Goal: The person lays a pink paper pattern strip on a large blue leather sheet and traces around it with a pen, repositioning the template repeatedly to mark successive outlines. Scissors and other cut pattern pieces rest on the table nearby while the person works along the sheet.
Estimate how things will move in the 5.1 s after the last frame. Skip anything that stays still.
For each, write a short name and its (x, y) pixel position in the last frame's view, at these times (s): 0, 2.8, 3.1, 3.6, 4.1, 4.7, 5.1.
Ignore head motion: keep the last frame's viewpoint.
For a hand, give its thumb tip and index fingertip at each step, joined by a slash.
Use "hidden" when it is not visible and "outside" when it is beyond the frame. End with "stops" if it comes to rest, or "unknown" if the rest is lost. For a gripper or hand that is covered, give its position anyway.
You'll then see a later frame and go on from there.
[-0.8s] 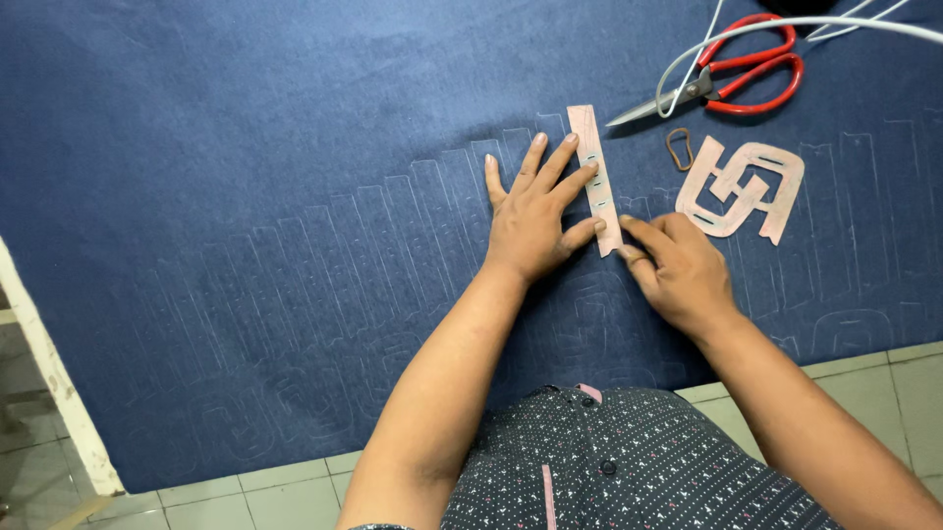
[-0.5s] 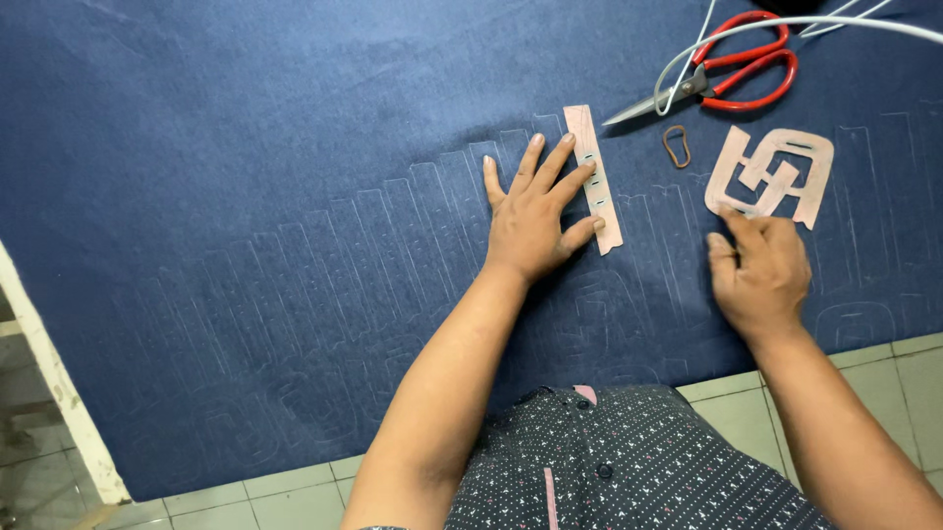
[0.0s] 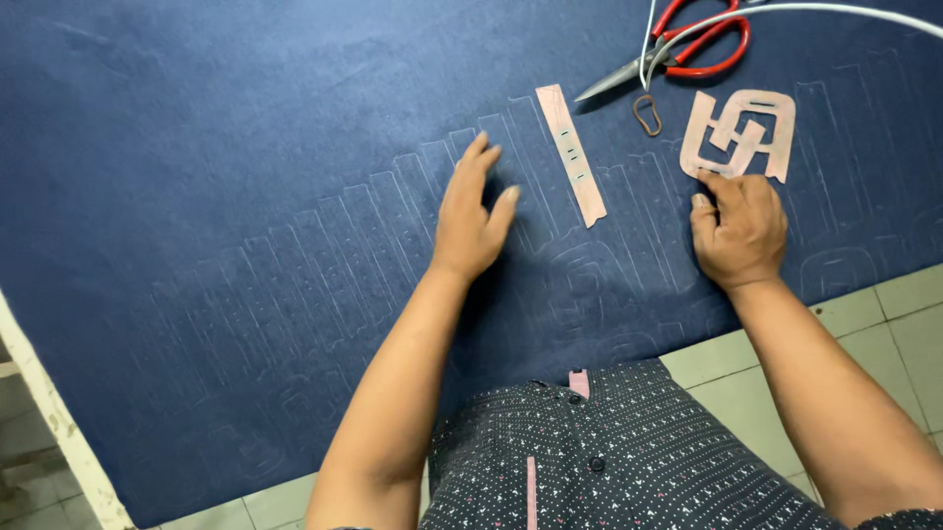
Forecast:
left hand: (514, 196)/(497, 151) (287, 305)/(267, 289) (306, 295)/(289, 279) (350, 280)/(333, 260) (399, 271)/(384, 248) (450, 263)/(439, 238) (486, 266)/(477, 235)

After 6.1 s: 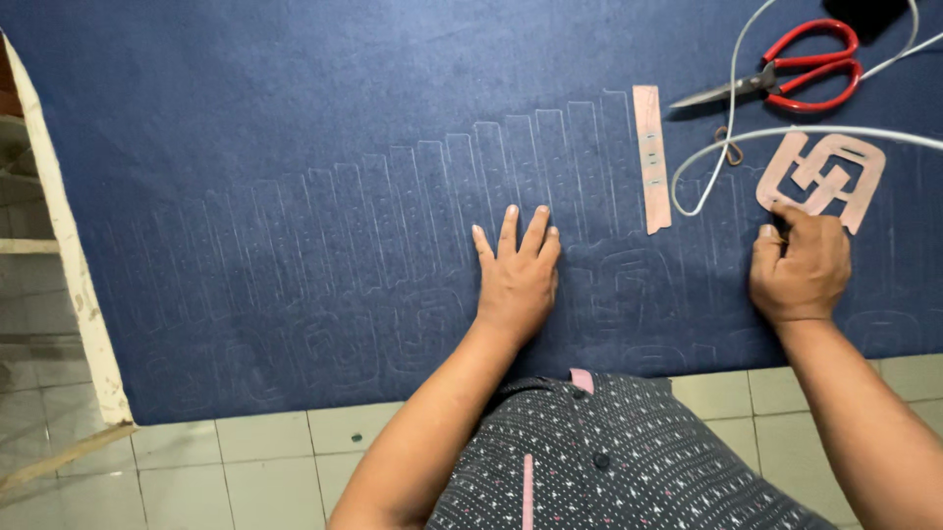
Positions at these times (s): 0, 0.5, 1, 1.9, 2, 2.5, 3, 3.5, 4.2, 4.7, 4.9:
pink paper pattern strip: (651, 159) (651, 159) (500, 173) (441, 194) stops
thin gold pen: hidden hidden hidden (655, 195) (659, 186) (659, 237) (656, 248) (638, 253) (607, 258) (598, 260) (582, 260)
left hand: (551, 262)/(552, 229) (570, 265)/(578, 241) (528, 266)/(522, 226) (438, 298)/(406, 263) (438, 299)/(407, 264) (436, 304)/(406, 271) stops
right hand: (770, 233)/(777, 222) (747, 237)/(755, 219) (736, 232)/(743, 213) (665, 164)/(637, 176) (674, 163)/(649, 171) (634, 238)/(636, 229) (633, 247)/(636, 240) (614, 254)/(616, 244) (589, 262)/(585, 251) (581, 263)/(577, 253) (565, 263)/(561, 254)

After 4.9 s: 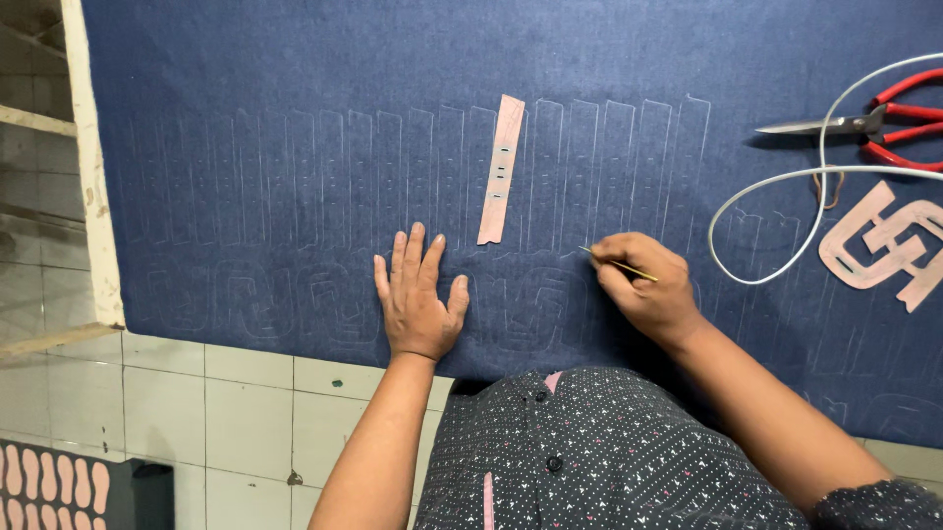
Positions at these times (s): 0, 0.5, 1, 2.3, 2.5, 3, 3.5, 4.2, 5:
thin gold pen: (622, 265) (609, 266) (573, 268) (595, 281) (566, 286) (574, 283) (551, 283) (523, 281) (498, 279)
left hand: (462, 279)/(439, 238) (462, 280)/(440, 239) (464, 281)/(441, 240) (337, 278)/(327, 242) (237, 260)/(211, 231) (219, 263)/(189, 237) (197, 254)/(175, 229) stops
right hand: (603, 264)/(602, 254) (591, 263)/(588, 253) (556, 263)/(557, 255) (573, 270)/(576, 264) (550, 275)/(554, 268) (556, 271)/(560, 264) (534, 268)/(538, 262) (504, 271)/(507, 263) (481, 272)/(480, 265)

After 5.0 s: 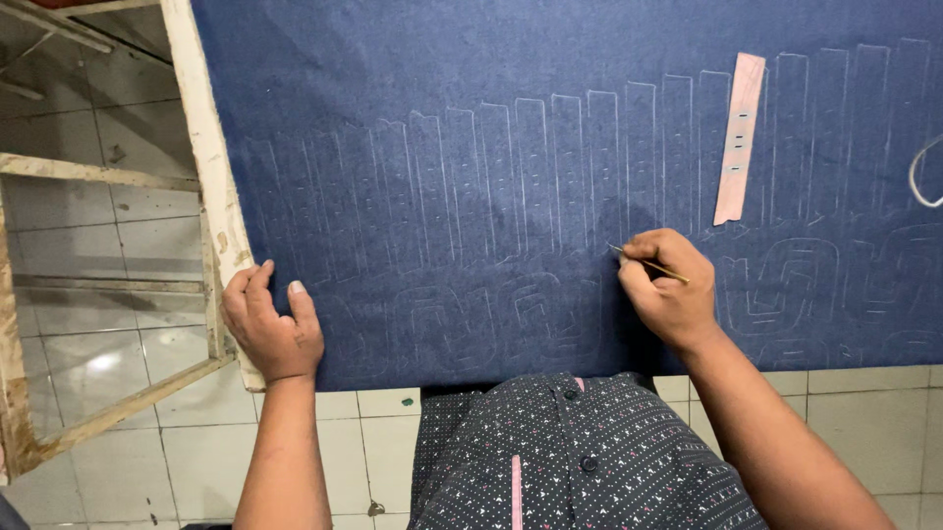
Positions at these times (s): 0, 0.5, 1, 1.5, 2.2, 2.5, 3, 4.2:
thin gold pen: (651, 264) (617, 265) (584, 268) (563, 267) (534, 259) (531, 255) (501, 260) (440, 272)
left hand: (298, 287)/(271, 266) (300, 289)/(274, 267) (304, 288)/(276, 266) (311, 281)/(281, 258) (318, 273)/(287, 249) stops
right hand: (627, 259)/(628, 251) (596, 261)/(598, 254) (565, 262)/(566, 256) (545, 261)/(546, 253) (518, 251)/(518, 245) (512, 251)/(511, 245) (485, 254)/(485, 249) (418, 266)/(418, 261)

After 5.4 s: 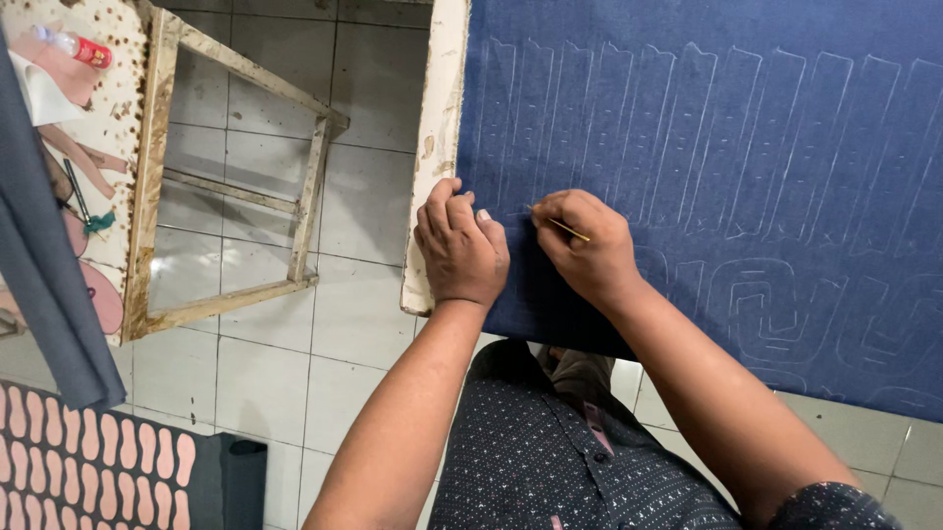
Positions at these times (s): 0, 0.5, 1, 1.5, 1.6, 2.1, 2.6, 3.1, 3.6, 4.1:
thin gold pen: (563, 227) (551, 220) (523, 217) (686, 261) (720, 299) hidden hidden hidden hidden hidden
left hand: (484, 216)/(470, 196) (485, 217)/(471, 197) (478, 222)/(471, 200) (464, 211)/(455, 199) (458, 207)/(447, 196) (434, 201)/(419, 198) (540, 205)/(517, 180) (816, 269)/(775, 222) (809, 266)/(776, 223) (791, 271)/(756, 234)
right hand: (541, 222)/(543, 216) (528, 216)/(529, 209) (502, 214)/(503, 207) (634, 269)/(622, 267) (684, 301)/(664, 292) (868, 421)/(852, 391) outside outside outside outside

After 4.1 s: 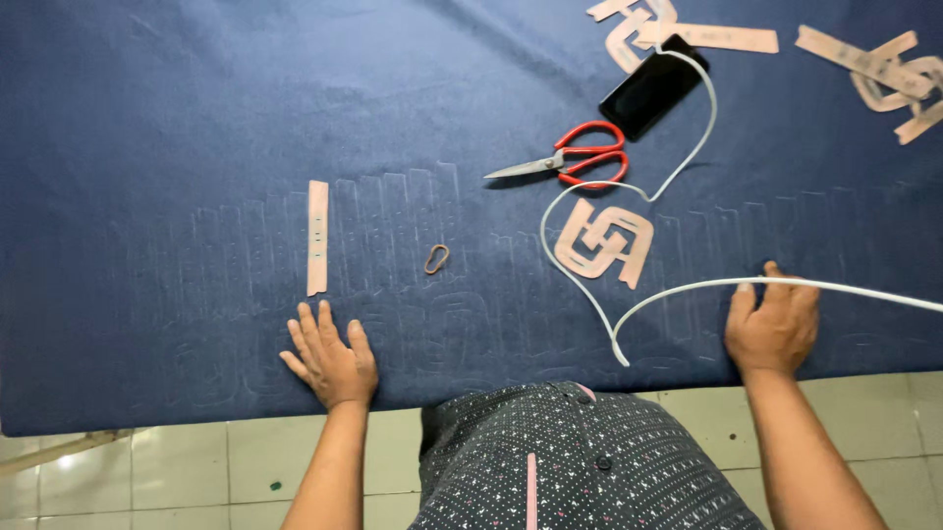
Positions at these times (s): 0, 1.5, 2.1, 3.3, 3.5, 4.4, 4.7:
pink paper pattern strip: (317, 238) (317, 238) (317, 238) (320, 231) (321, 237) (532, 213) (530, 218)
pink interlocking pattern piece: (603, 243) (603, 243) (603, 243) (699, 114) stops
red-handled scissors: (560, 160) (560, 160) (580, 68) (639, 28) stops
black smartphone: (654, 87) (654, 87) (708, 37) (652, 16) stops
pink paper pattern strip: (712, 37) (712, 37) (726, 20) hidden hidden hidden hidden
pink interlocking pattern piece: (634, 26) (634, 26) outside hidden hidden hidden hidden
left hand: (354, 327)/(320, 307) (379, 337)/(336, 327) (381, 356)/(339, 343) (346, 286)/(313, 267) (330, 288)/(296, 276) (530, 290)/(524, 270) (516, 281)/(495, 249)
right hand: (743, 288)/(769, 273) (647, 256)/(662, 210) (619, 117)/(626, 82) (689, 186)/(697, 164) (679, 211)/(680, 190) (588, 218)/(589, 210) (585, 215)/(587, 207)

